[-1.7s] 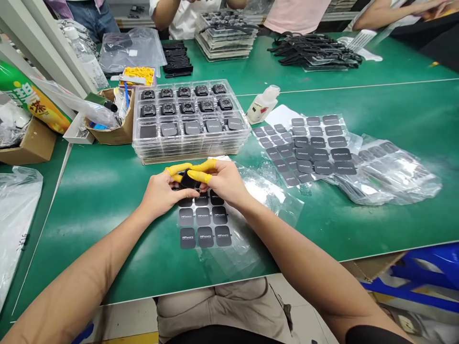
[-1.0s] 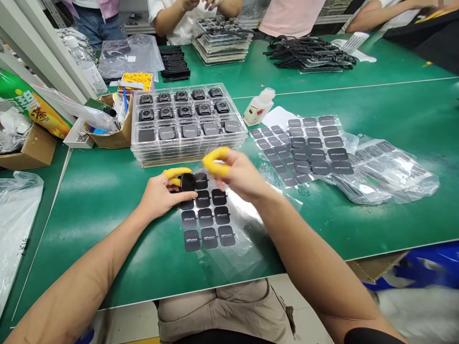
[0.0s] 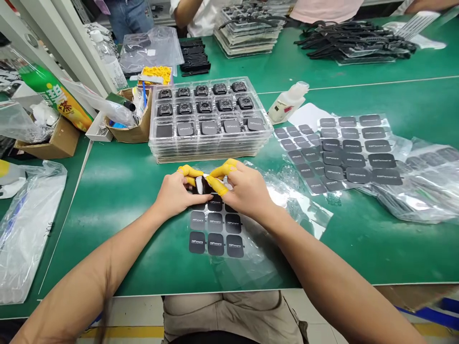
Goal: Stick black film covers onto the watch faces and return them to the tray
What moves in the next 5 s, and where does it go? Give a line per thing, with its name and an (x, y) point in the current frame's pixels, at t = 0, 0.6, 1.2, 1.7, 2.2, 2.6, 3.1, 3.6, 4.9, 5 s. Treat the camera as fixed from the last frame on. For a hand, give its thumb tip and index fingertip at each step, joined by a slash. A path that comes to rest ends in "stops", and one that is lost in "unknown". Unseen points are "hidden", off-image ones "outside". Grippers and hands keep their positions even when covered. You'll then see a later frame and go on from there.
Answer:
black smartwatch body: (201, 185) (200, 180) (195, 175) (193, 174) (202, 184) (202, 184) (203, 185) (202, 184) (163, 130) (163, 130)
clear sheet of black film covers: (215, 223) (215, 223) (216, 209) (223, 207) (224, 215) stops
small white wipe: (200, 184) (218, 168) (233, 166) (246, 164) stops
black film cover: (216, 179) (216, 179) (213, 175) (247, 154) (201, 185) (202, 185) (202, 184) (202, 184) (163, 130) (163, 130)
left hand: (212, 199)/(202, 181) (212, 195)/(198, 177) (211, 187)/(194, 171) (209, 185)/(192, 169) (212, 196)/(204, 178) (213, 198)/(204, 177) (213, 198)/(204, 178) (214, 197)/(203, 179) (202, 189)/(203, 172) (202, 189)/(203, 172)
right hand: (207, 178)/(205, 179) (222, 165)/(221, 168) (214, 170)/(215, 166) (238, 156)/(241, 157) (200, 183)/(210, 178) stops

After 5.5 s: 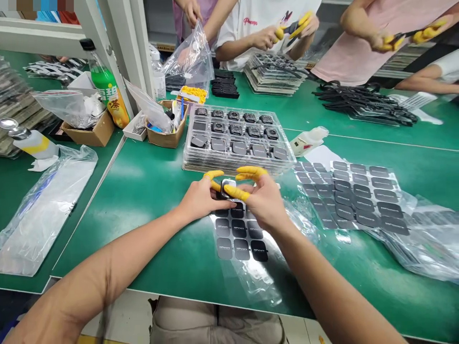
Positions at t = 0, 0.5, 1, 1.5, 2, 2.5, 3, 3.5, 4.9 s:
black smartwatch body: (227, 188) (224, 190) (226, 189) (217, 193) (229, 194) (221, 193) (226, 191) (230, 196) (237, 208)
small white wipe: (263, 186) (263, 186) (263, 186) (215, 194) (241, 190) (217, 194) (239, 180) hidden hidden
left hand: (237, 207)/(224, 179) (235, 205)/(230, 182) (237, 203)/(227, 182) (232, 205)/(230, 186) (235, 209)/(231, 189) (235, 206)/(231, 185) (235, 205)/(228, 185) (237, 205)/(234, 187) (242, 223)/(249, 206)
right hand: (225, 184)/(235, 174) (228, 190)/(229, 191) (269, 184)/(276, 184) (234, 194)/(222, 190) (243, 194)/(240, 192) (236, 190)/(232, 188) (237, 183)/(235, 182) (255, 185)/(253, 176) (253, 180)/(251, 182)

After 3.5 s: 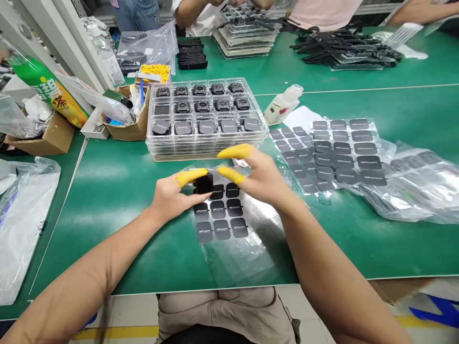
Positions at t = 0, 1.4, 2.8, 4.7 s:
black smartwatch body: (204, 183) (212, 194) (206, 184) (161, 108)
clear sheet of black film covers: (218, 208) (218, 206) (207, 201) (207, 201)
black film cover: hidden (211, 170) (205, 184) (161, 108)
left hand: (209, 192)/(204, 173) (217, 209)/(221, 191) (209, 195)/(207, 174) (209, 188)/(201, 172)
right hand: (224, 167)/(221, 158) (219, 163)/(219, 165) (201, 180)/(210, 177) unknown

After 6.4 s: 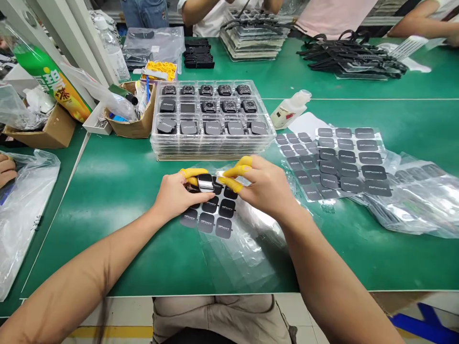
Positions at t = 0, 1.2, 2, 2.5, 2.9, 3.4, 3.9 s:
black smartwatch body: (205, 183) (201, 175) (195, 170) (206, 183) stops
clear sheet of black film covers: (209, 204) (215, 187) (213, 188) (217, 204) stops
small white wipe: (219, 180) hidden hidden (240, 164) stops
black film cover: (231, 192) (233, 167) (229, 168) (206, 183) stops
left hand: (213, 196)/(207, 177) (211, 187)/(199, 164) (209, 181)/(197, 163) (211, 194)/(208, 172) (210, 195)/(208, 174) stops
right hand: (214, 181)/(215, 180) (226, 170)/(228, 158) (229, 164)/(235, 165) (208, 182)/(214, 177) (209, 179)/(214, 177) (207, 178)/(213, 177) (199, 189)/(210, 175)

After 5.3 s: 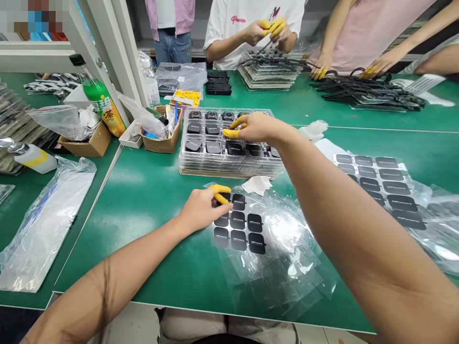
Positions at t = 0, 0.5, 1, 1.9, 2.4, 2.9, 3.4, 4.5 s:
black smartwatch body: (231, 130) (236, 188) (228, 201) (218, 199) (224, 200) (226, 196) (224, 190) (229, 202)
clear sheet of black film covers: (237, 220) (237, 220) (237, 220) (237, 220) (237, 220) (237, 220) (245, 209) (244, 223)
small white wipe: (257, 185) (257, 185) (257, 185) (223, 195) (226, 201) hidden hidden hidden
black film cover: (238, 202) (238, 202) (238, 202) (238, 202) (238, 202) (238, 202) (255, 193) (236, 202)
left hand: (232, 206)/(230, 196) (238, 213)/(229, 188) (234, 213)/(232, 192) (231, 210)/(229, 191) (230, 210)/(229, 193) (235, 208)/(229, 186) (240, 205)/(227, 182) (234, 214)/(234, 192)
right hand: (222, 139)/(230, 135) (233, 181)/(242, 177) (235, 195)/(232, 199) (234, 196)/(228, 196) (229, 196)/(228, 196) (242, 196)/(240, 186) (251, 188)/(250, 188) (234, 198)/(239, 196)

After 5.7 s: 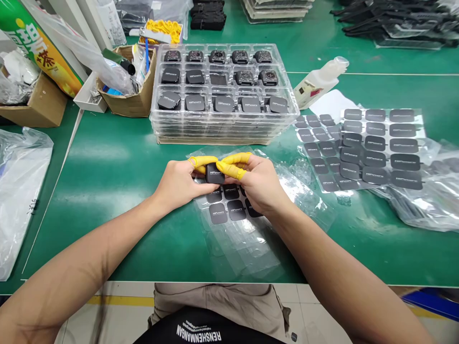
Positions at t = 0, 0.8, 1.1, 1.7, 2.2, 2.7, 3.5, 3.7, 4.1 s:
black smartwatch body: (214, 174) (214, 174) (213, 173) (213, 175) (238, 81) (216, 77) stops
black smartwatch body: (243, 77) (243, 77) (243, 77) (243, 77) (241, 79) (240, 80) (210, 169) (208, 166) (214, 184)
black film cover: (215, 174) (215, 174) (213, 173) (213, 175) (238, 81) (216, 77) stops
left hand: (216, 186)/(219, 163) (216, 186)/(219, 163) (217, 186)/(217, 164) (220, 190)/(216, 170) (218, 186)/(215, 166) (208, 180)/(216, 171) (219, 186)/(214, 160) (219, 183)/(211, 158) (216, 203)/(220, 175)
right hand: (214, 168)/(222, 164) (212, 167)/(222, 165) (210, 172)/(224, 156) (205, 175)/(211, 163) (226, 60)/(230, 82) (226, 89)/(239, 88) (224, 155)/(231, 151) (252, 147)/(259, 144) (237, 167)/(237, 158)

